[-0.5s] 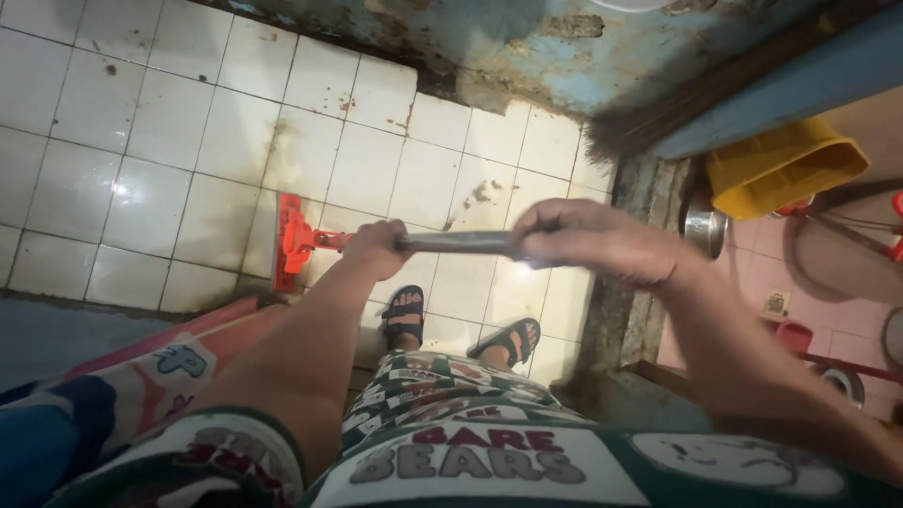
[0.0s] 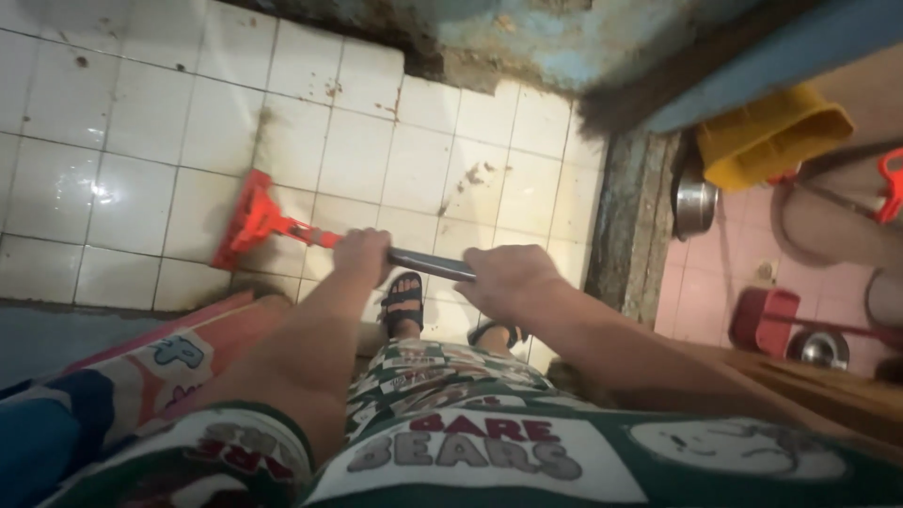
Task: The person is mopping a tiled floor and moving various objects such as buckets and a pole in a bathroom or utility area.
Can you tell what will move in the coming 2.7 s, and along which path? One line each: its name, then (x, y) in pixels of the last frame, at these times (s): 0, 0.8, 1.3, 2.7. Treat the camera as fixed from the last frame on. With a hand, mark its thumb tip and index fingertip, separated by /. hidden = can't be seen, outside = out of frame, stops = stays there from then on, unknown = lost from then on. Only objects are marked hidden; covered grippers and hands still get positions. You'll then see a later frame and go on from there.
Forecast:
mop with orange head and grey handle: (333, 241) (326, 244) (366, 258) (366, 216)
left hand: (396, 263)/(386, 253) (398, 273)/(376, 255) (429, 292)/(421, 276) (414, 297)/(409, 271)
right hand: (459, 291)/(478, 278) (432, 294)/(448, 281) (482, 317)/(497, 319) (470, 295)/(482, 291)

